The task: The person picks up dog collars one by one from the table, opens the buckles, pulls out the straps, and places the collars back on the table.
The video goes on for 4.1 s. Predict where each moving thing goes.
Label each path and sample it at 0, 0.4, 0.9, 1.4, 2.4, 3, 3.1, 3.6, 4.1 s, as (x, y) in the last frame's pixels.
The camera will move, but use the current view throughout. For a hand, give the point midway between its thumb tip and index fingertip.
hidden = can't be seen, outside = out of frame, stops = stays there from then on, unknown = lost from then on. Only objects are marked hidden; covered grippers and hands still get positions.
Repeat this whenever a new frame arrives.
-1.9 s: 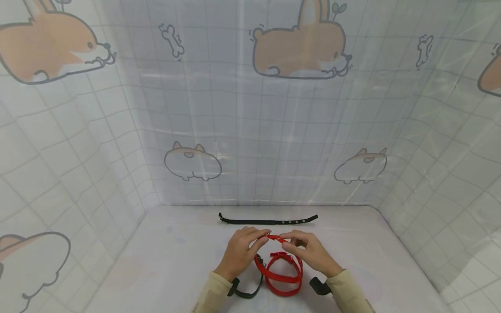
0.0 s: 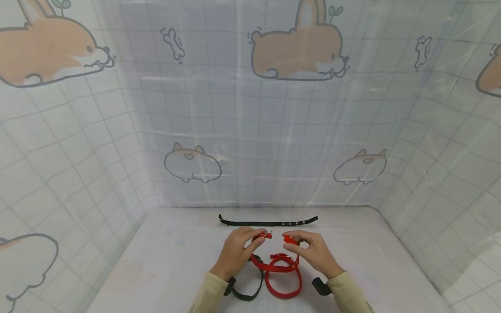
red dog collar: (276, 269) (271, 253) (270, 236) stops
left hand: (258, 237) (249, 228) (243, 215) (242, 219) (217, 230) (213, 233) (213, 232) (233, 246) (241, 262)
right hand: (279, 242) (287, 230) (294, 218) (295, 221) (314, 234) (314, 237) (314, 235) (306, 229) (290, 237)

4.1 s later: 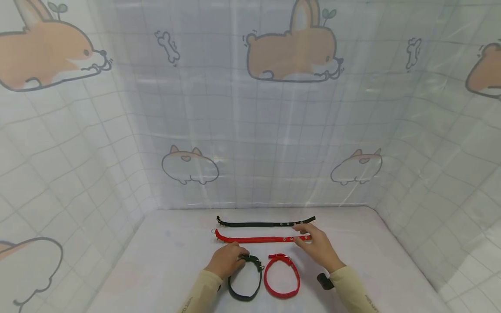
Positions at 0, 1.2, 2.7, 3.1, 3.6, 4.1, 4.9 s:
dark green dog collar: (243, 298) (256, 281) (259, 272) (256, 272) (260, 265) (262, 271) (263, 261)
left hand: (239, 263) (251, 248) (259, 255) (259, 255) (258, 252) (259, 255) (267, 258)
right hand: (287, 237) (259, 249) (262, 257) (262, 257) (267, 253) stops

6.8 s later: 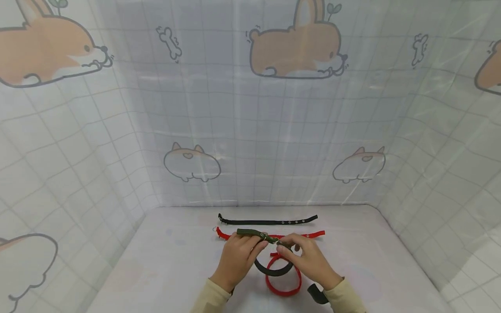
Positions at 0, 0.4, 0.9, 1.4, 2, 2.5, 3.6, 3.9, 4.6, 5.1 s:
dark green dog collar: (273, 272) (275, 276) (278, 282) (279, 285) (278, 287) (276, 287) (272, 289) (275, 290) (274, 287) (267, 258)
left hand: (259, 246) (263, 251) (263, 252) (263, 254) (262, 254) (263, 254) (261, 251) (263, 252) (256, 247) (247, 235)
right hand: (271, 249) (269, 250) (270, 253) (272, 253) (270, 254) (269, 254) (269, 253) (268, 253) (275, 250) (287, 236)

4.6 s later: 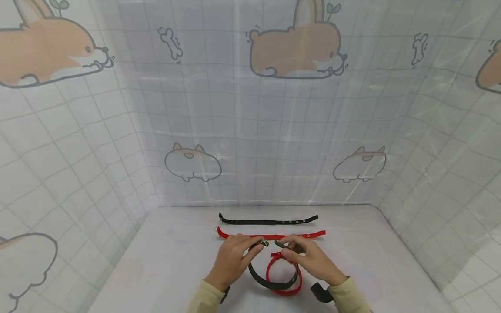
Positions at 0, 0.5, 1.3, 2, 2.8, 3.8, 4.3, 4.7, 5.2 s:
dark green dog collar: (273, 286) (267, 258) (269, 250) stops
left hand: (256, 246) (247, 235) (240, 231) (228, 233) (216, 238) (217, 234) (234, 240) (238, 244) (243, 245)
right hand: (275, 249) (286, 236) (300, 230) (308, 233) (320, 241) (306, 237) (285, 253) (282, 263) (284, 262)

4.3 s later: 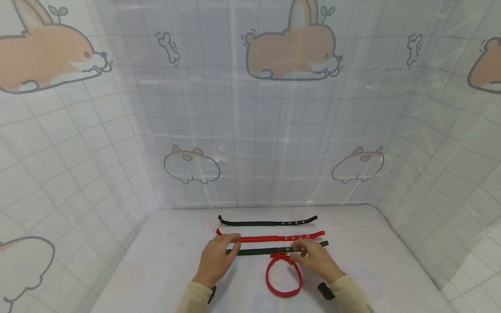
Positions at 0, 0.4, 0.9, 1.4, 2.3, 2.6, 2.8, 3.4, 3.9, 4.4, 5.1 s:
red dog collar: (283, 295) (283, 295) (285, 295) (282, 286) (270, 283) (266, 276) (266, 279) (269, 278) (272, 277) (270, 277) (270, 271)
left hand: (233, 243) (237, 246) (242, 248) (248, 249) (261, 245) (262, 249) (265, 254) stops
right hand: (284, 255) (281, 265) (284, 264) (283, 251) (274, 250) (269, 252) (266, 255) stops

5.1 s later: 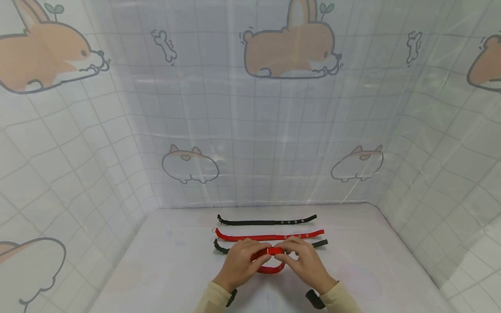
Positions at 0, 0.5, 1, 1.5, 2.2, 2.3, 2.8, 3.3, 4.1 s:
red dog collar: (269, 270) (267, 270) (268, 268) (271, 265) (272, 271) (273, 269) (278, 277) (277, 285) (279, 281)

